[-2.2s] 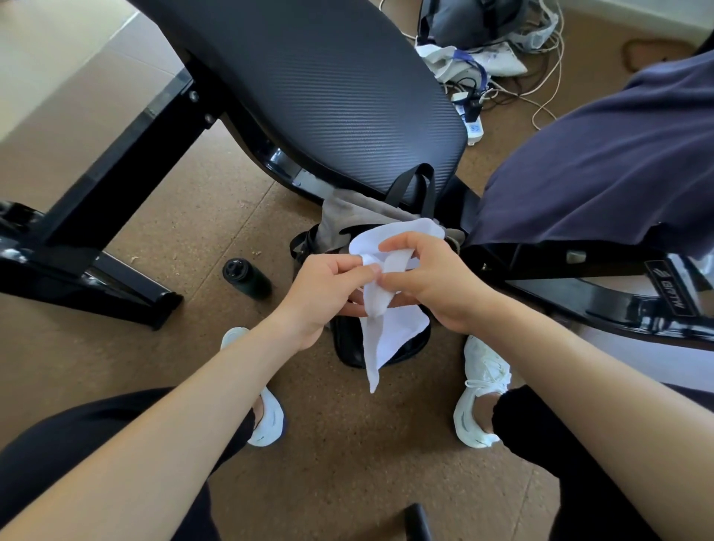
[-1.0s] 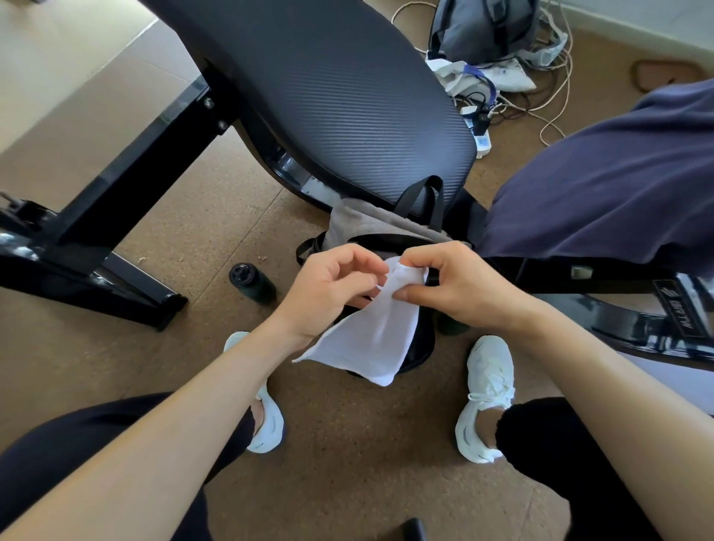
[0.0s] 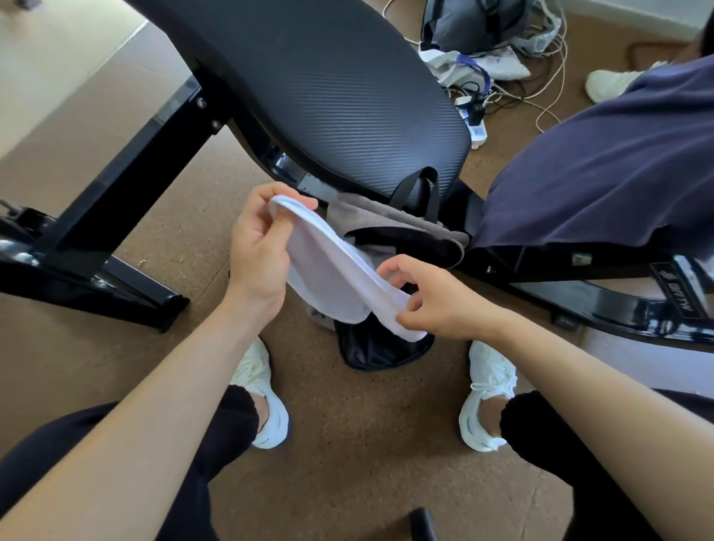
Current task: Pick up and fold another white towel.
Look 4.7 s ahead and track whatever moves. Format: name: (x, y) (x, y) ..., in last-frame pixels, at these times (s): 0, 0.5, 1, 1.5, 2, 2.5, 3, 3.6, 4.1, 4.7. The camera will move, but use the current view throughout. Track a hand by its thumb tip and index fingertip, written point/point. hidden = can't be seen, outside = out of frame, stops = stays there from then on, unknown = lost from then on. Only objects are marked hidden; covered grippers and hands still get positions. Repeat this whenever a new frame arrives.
white towel: (337, 271) (337, 276) (344, 271) (367, 305) (383, 283) (383, 318) (404, 291) (368, 294) (405, 266) (400, 322)
left hand: (293, 200)/(303, 197) (254, 219)/(261, 211) (242, 229)/(248, 224) (279, 237)/(291, 230) (331, 251)/(341, 243) (387, 282)/(383, 278) (386, 321)/(379, 305) (278, 289)/(292, 287) (332, 350)/(330, 331) (390, 307)/(382, 258)
right hand: (402, 316)/(379, 278) (430, 272)/(425, 272) (421, 272)/(396, 245) (434, 308)/(379, 260) (420, 284)/(426, 221) (400, 253)/(392, 256) (421, 228)/(421, 215) (455, 262)/(461, 228) (434, 242)/(420, 228) (428, 298)/(395, 265)

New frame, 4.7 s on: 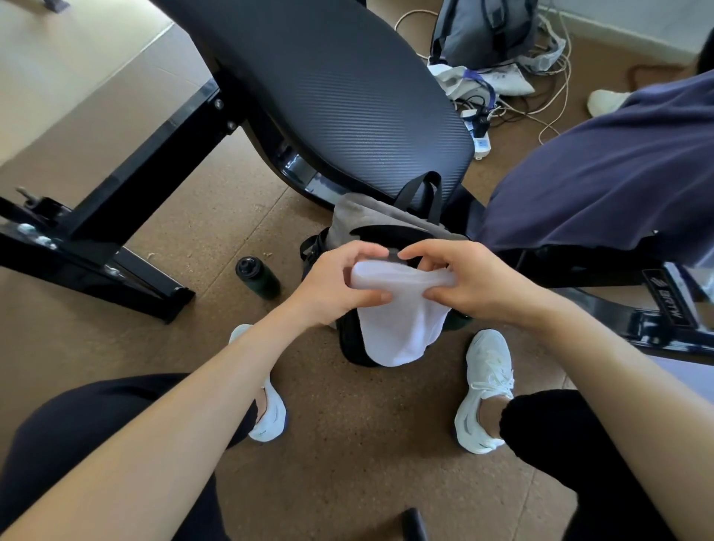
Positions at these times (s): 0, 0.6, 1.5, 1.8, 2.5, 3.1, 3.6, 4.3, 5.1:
white towel: (399, 312) (386, 307) (439, 334) (425, 317) (442, 289) (441, 254) (455, 260) (454, 268) (438, 288)
left hand: (391, 297)/(385, 252) (405, 283)/(414, 258) (357, 292)/(361, 270) (405, 337)/(411, 266) (388, 335)/(390, 327) (358, 281)/(346, 278) (359, 291)/(364, 291) (386, 294)/(372, 261) (385, 332)/(382, 319)
right hand: (427, 290)/(398, 257) (412, 248)/(396, 281) (447, 284)/(446, 295) (452, 312)/(436, 313) (477, 227)/(475, 243) (508, 191)/(497, 202) (510, 206)/(512, 222) (482, 231)/(476, 245) (483, 227)/(480, 246)

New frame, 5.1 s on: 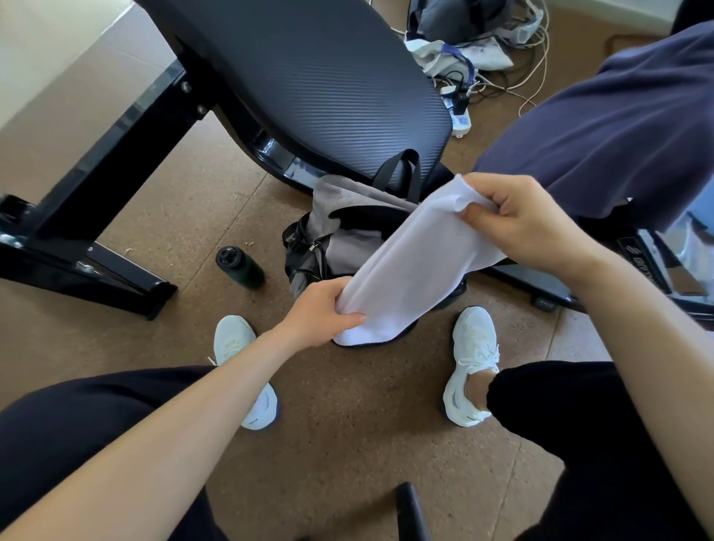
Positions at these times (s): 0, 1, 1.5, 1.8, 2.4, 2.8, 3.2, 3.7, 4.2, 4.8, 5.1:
white towel: (415, 265) (378, 250) (379, 263) (383, 277) (377, 244) (382, 252) (397, 241) (384, 255) (349, 303) (374, 238) (385, 247)
left hand: (366, 314)/(363, 301) (292, 220)/(289, 246) (364, 223)/(351, 242) (355, 214)/(381, 242) (362, 224)/(371, 228) (371, 269)/(350, 212) (384, 287)/(380, 226) (392, 277)/(370, 244) (349, 300)/(354, 289) (377, 263)/(361, 223) (366, 269)/(369, 238)
right hand: (455, 200)/(449, 218) (446, 194)/(455, 219) (388, 217)/(391, 243) (352, 245)/(372, 253) (398, 219)/(388, 217) (398, 229)/(398, 236) (400, 205)/(375, 228) (391, 220)/(375, 230) (398, 236)/(395, 226) (421, 226)/(400, 205) (419, 223)/(399, 201)

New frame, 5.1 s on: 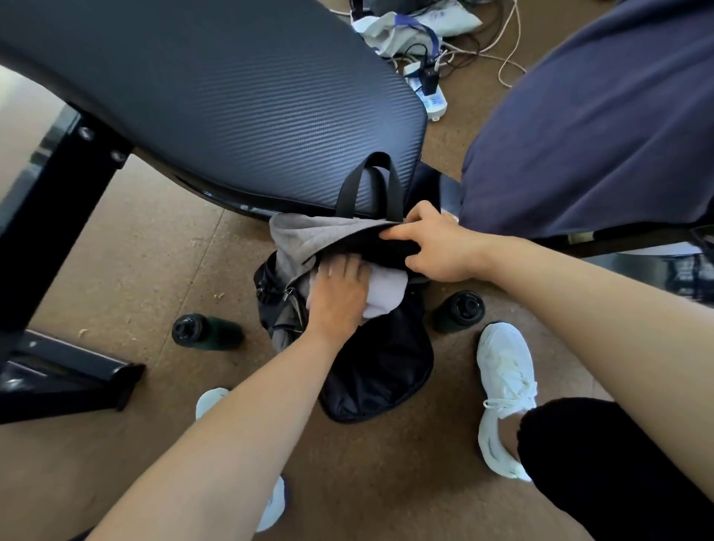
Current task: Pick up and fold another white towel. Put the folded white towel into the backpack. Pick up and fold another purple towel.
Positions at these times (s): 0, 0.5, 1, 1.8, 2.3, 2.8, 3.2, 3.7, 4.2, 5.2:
white towel: (374, 287) (371, 277) (352, 267) (337, 272) (337, 272) (337, 272) hidden hidden hidden hidden
purple towel: (602, 134) (602, 134) (602, 134) (602, 134) outside (698, 117) (549, 173) (360, 349) (266, 407) (298, 312)
left hand: (356, 313)/(352, 273) (358, 295)/(358, 273) (359, 274)/(340, 247) (397, 313)/(401, 291) (597, 250)/(561, 185) (507, 187)/(540, 192) (416, 234)/(474, 280) (242, 305)/(277, 312) (273, 342)/(273, 347) (166, 233)/(189, 263)
right hand: (411, 254)/(379, 229) (410, 255)/(381, 228) (405, 255)/(381, 225) (477, 219)/(481, 209) (678, 171)/(697, 167) (629, 206)/(640, 171) (554, 180)/(680, 63) (417, 296)/(424, 304) (304, 355)/(305, 331) (375, 256)/(392, 289)

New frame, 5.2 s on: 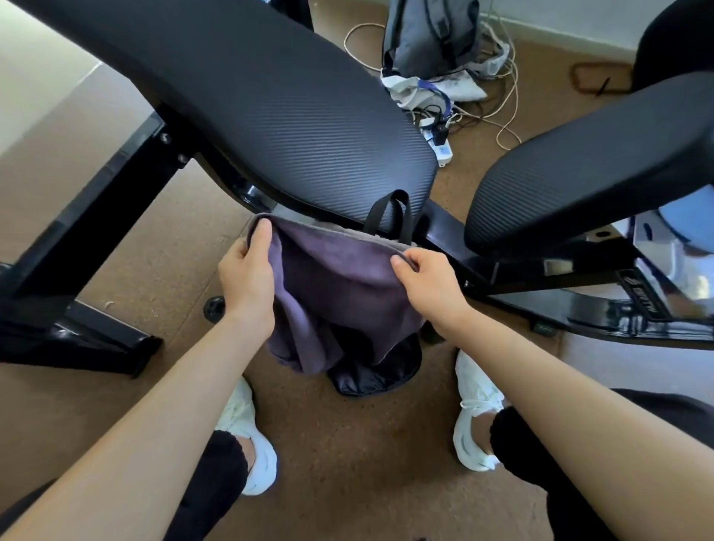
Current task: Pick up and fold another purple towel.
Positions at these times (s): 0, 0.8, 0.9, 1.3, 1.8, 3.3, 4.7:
purple towel: (335, 290) (379, 294) (384, 284) (383, 303) (367, 290) (353, 290) (322, 278)
left hand: (262, 220)/(272, 242) (362, 268)/(350, 276) (359, 270)/(342, 279) (367, 282)/(382, 264) (364, 300)/(350, 302) (351, 266)/(360, 253) (263, 228)/(278, 225)
right hand: (394, 257)/(405, 280) (403, 227)/(401, 249) (425, 213)/(423, 241) (372, 279)/(353, 231) (385, 248)/(394, 250) (368, 274)/(380, 267) (377, 319)/(375, 307)

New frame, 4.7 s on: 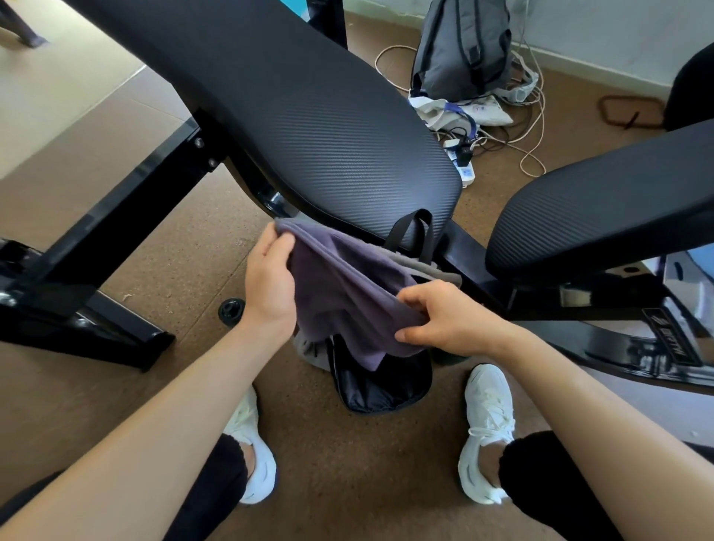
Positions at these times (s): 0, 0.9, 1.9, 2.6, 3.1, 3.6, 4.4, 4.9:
purple towel: (348, 292) (366, 306) (362, 327) (403, 324) (399, 341) (401, 329) (375, 307) (398, 300)
left hand: (291, 237)/(307, 236) (265, 252)/(285, 239) (286, 256)/(307, 246) (384, 314)/(393, 300) (387, 317)/(395, 302) (393, 336)/(399, 316) (359, 286)/(368, 272) (351, 270)/(364, 264)
right hand: (395, 336)/(394, 325) (438, 287)/(442, 270) (429, 345)/(392, 285) (451, 256)/(409, 292) (446, 259)/(403, 302) (449, 258)/(402, 300) (399, 312)/(399, 258) (426, 267)/(431, 263)

